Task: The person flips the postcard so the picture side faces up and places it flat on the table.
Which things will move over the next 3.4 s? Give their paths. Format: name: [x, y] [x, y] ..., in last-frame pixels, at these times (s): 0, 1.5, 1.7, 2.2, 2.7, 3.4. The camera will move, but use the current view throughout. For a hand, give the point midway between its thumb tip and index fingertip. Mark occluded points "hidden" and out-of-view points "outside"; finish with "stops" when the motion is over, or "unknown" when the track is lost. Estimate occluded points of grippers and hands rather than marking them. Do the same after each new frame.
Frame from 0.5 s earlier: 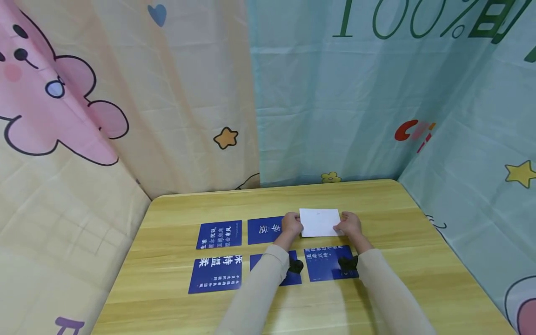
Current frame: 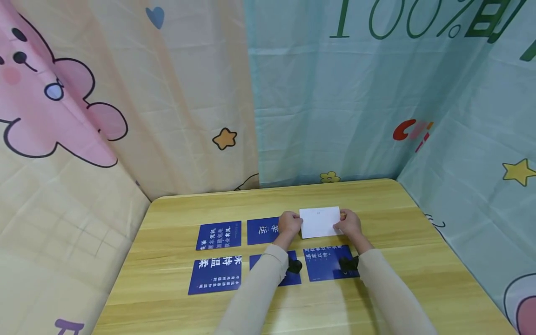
right hand: [337, 220] [344, 210] [345, 210] [343, 216] [342, 223] [341, 225]

